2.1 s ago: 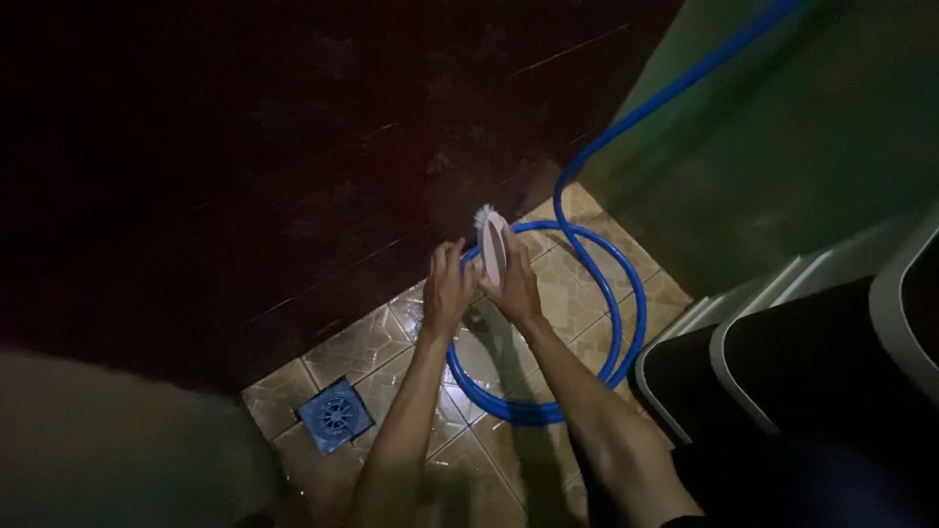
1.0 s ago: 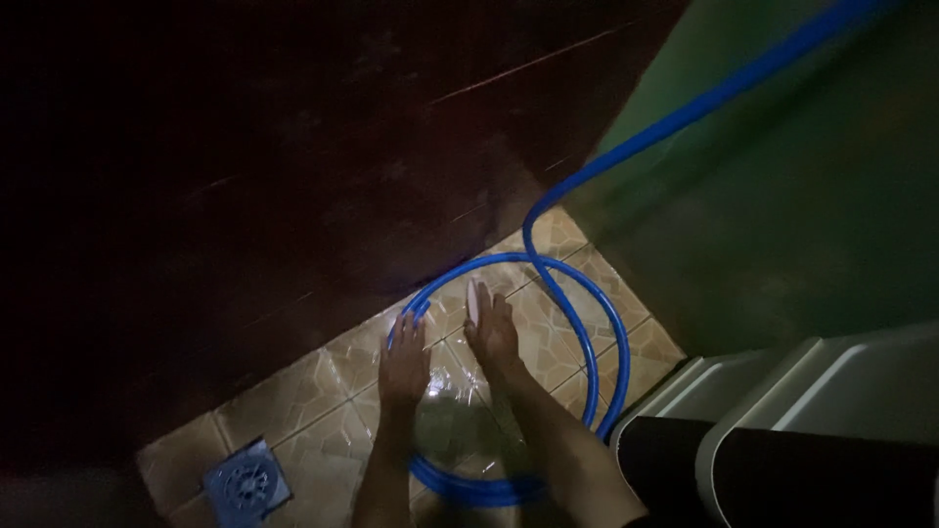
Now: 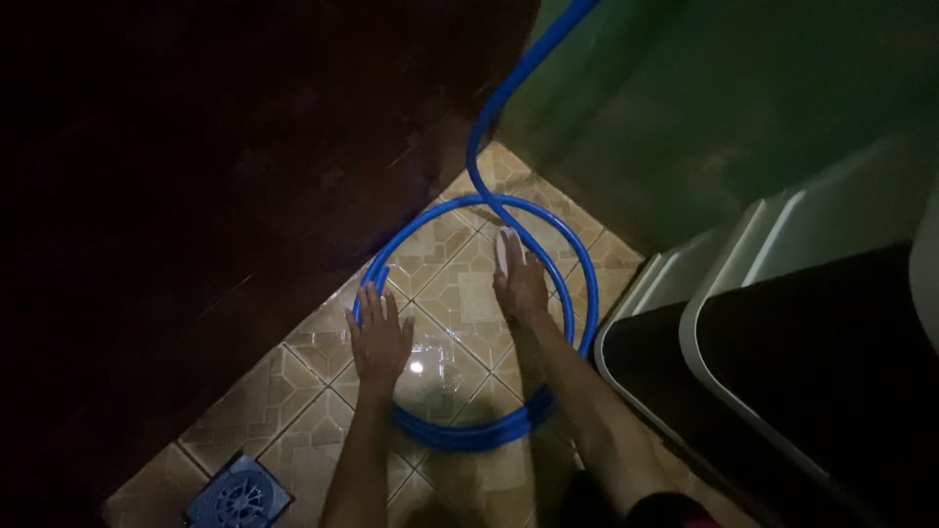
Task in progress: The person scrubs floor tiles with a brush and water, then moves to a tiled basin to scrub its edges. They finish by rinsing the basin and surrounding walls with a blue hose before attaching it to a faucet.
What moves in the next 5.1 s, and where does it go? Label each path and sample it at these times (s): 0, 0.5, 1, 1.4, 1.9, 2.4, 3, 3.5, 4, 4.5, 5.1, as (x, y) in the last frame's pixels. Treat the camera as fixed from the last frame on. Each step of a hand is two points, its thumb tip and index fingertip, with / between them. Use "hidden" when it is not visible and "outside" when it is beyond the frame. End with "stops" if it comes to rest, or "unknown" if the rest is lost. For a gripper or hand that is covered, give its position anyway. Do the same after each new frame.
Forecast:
pink scrub brush: (506, 255) (501, 269) (518, 271) (515, 275) (509, 212) (482, 186) (510, 231) (386, 269) (451, 251) (444, 273) (376, 279)
blue hose: (487, 198) (487, 198) (487, 198) (487, 198) (487, 198) (487, 198) (500, 184) (468, 183) (447, 198) stops
left hand: (412, 318)/(384, 290) (434, 325)/(412, 296) (438, 330)/(420, 298) (441, 327)/(423, 295) (442, 320)/(424, 288) (441, 316)/(422, 286) (386, 316)/(359, 290) (438, 334)/(443, 312) (437, 344)/(428, 319) (376, 336)/(347, 315) (344, 349)/(318, 333)
right hand: (497, 279)/(509, 235) (495, 289)/(506, 250) (506, 291)/(518, 250) (509, 296)/(520, 255) (499, 230)/(511, 191) (473, 205)/(480, 166) (499, 250)/(515, 210) (390, 286)/(390, 241) (446, 274)/(448, 233) (442, 296)/(438, 255) (385, 298)/(376, 258)

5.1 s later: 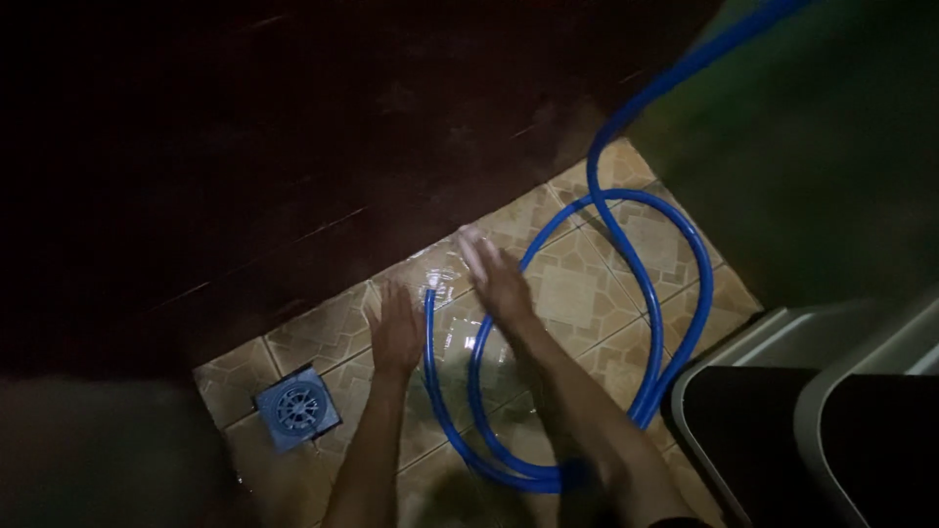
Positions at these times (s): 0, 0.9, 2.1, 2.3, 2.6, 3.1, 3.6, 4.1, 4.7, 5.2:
pink scrub brush: (472, 255) (449, 279) (566, 270) (560, 273) (562, 296) (544, 332) (534, 322) (518, 298) (381, 308) (381, 297)
left hand: (420, 309)/(400, 286) (433, 314)/(409, 284) (478, 325)/(468, 293) (477, 326)/(469, 293) (474, 324)/(465, 293) (479, 319)/(468, 289) (478, 321)/(468, 290) (486, 326)/(463, 293) (384, 327)/(371, 295) (379, 322)/(361, 300)
right hand: (474, 277)/(480, 236) (446, 301)/(456, 257) (550, 283)/(571, 247) (541, 289)/(566, 256) (548, 310)/(568, 273) (534, 349)/(550, 314) (522, 342)/(541, 304) (510, 315)/(525, 276) (390, 328)/(392, 289) (385, 319)/(395, 277)

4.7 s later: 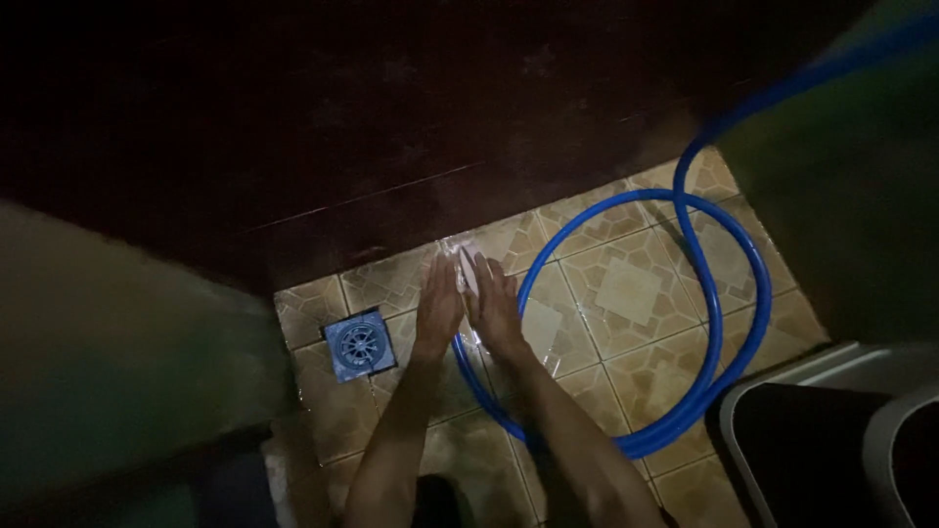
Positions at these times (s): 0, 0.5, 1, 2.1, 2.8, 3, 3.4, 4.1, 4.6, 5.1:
pink scrub brush: (468, 268) (471, 258) (483, 248) (462, 264) (462, 264) (467, 260) (459, 270) (422, 281) (418, 284) (355, 300)
blue hose: (679, 197) (679, 197) (673, 196) (650, 193) (639, 177) (647, 174) (654, 181) (647, 191) stops
left hand: (457, 289)/(451, 257) (456, 284)/(441, 260) (503, 271)/(491, 231) (513, 290)/(509, 278) (531, 281)/(535, 271) (497, 269)/(489, 246) (472, 289)/(464, 255) (437, 305)/(427, 267) (436, 309)/(424, 276) (381, 315)/(352, 282)
right hand: (468, 290)/(478, 253) (466, 281)/(483, 243) (452, 368)/(448, 353) (542, 276)/(548, 262) (532, 320)/(541, 295) (526, 308)/(525, 284) (496, 306)/(510, 272) (494, 311)/(507, 278) stops

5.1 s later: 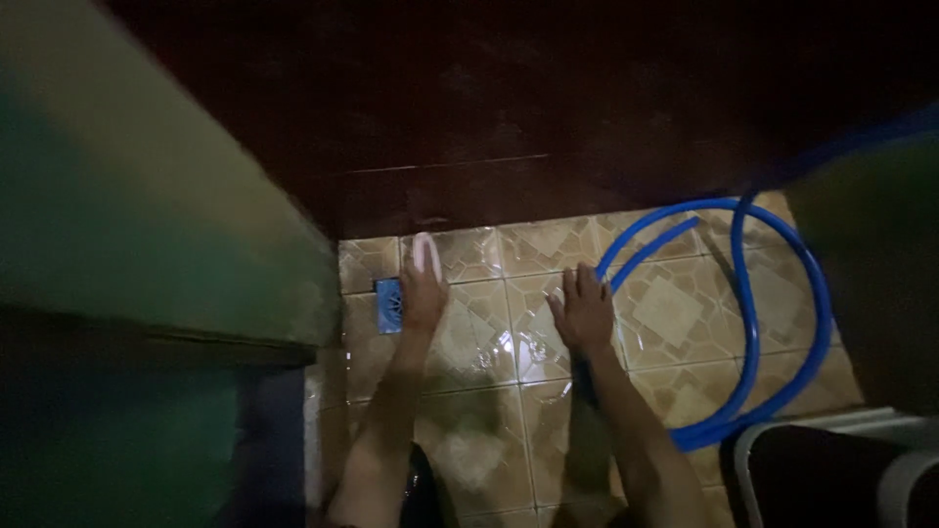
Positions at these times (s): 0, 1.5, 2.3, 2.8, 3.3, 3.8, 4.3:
pink scrub brush: (425, 258) (563, 297) (576, 250) (577, 250) (527, 263) (457, 285) (448, 286)
blue hose: (741, 205) (767, 191) (805, 178) (804, 178) (770, 196) (771, 234) (771, 234)
left hand: (444, 279)/(425, 241) (576, 325)/(578, 285) (584, 281)/(585, 242) (582, 278)/(587, 238) (540, 291)/(534, 253) (477, 304)/(462, 269) (469, 310)/(451, 274)
right hand: (550, 298)/(569, 271) (593, 308)/(608, 284) (592, 314)/(605, 288) (588, 311)/(602, 284) (588, 312)/(603, 284) (539, 321)/(549, 293) (526, 327)/(535, 298)

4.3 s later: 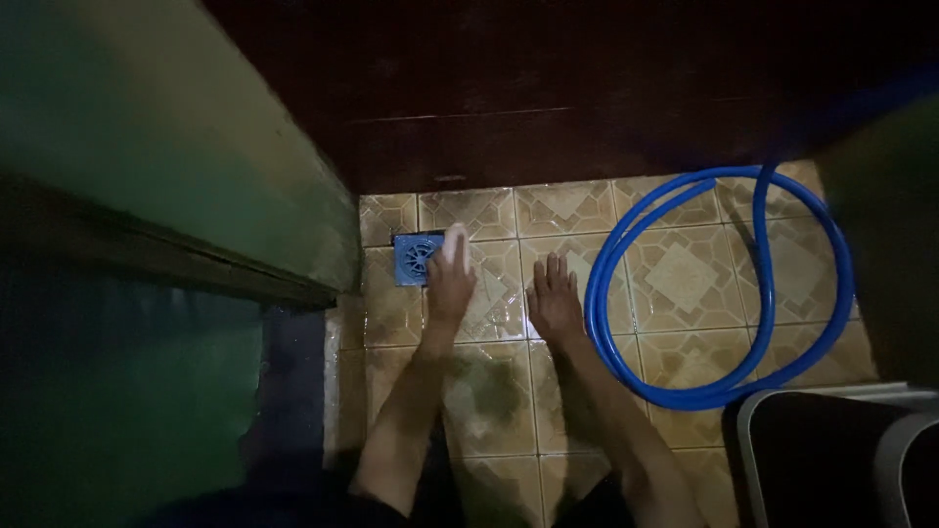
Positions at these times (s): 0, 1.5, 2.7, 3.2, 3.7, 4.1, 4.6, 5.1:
pink scrub brush: (455, 248) (494, 261) (468, 211) (497, 215) (446, 217) (425, 220) (428, 223) (455, 220)
left hand: (475, 272)/(458, 237) (510, 290)/(502, 254) (484, 233)/(472, 198) (512, 243)/(502, 205) (463, 240)/(446, 202) (450, 233)/(420, 197) (453, 245)/(433, 207) (473, 245)/(460, 205)
right hand: (531, 289)/(541, 262) (550, 276)/(546, 253) (543, 272)/(559, 247) (542, 271)/(561, 244) (537, 272)/(550, 242) (536, 274)/(549, 245) (539, 274)/(552, 243) (565, 278)/(583, 247)

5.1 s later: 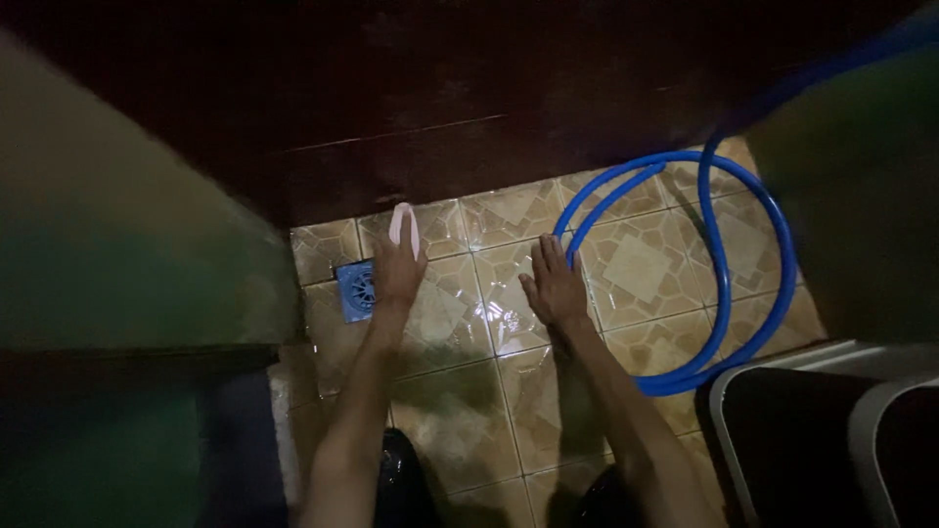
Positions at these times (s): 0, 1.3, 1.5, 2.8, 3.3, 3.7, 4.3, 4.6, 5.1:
pink scrub brush: (403, 230) (492, 270) (499, 256) (537, 202) (520, 208) (419, 224) (348, 235) (362, 237) (392, 229)
blue hose: (706, 158) (741, 139) (743, 134) (726, 132) (717, 134) (705, 150) (680, 164) stops
left hand: (426, 254)/(407, 214) (509, 286)/(500, 246) (515, 277)/(508, 240) (532, 222)/(549, 198) (509, 228)/(542, 213) (425, 254)/(429, 217) (368, 251)/(349, 218) (385, 251)/(350, 215) (416, 250)/(390, 214)
right hand: (523, 277)/(537, 244) (537, 273)/(544, 244) (538, 273)/(545, 244) (536, 266)/(549, 237) (536, 265)/(548, 236) (525, 262)/(539, 233) (460, 277)/(472, 243) (460, 276)/(472, 241) (473, 275)/(483, 243)

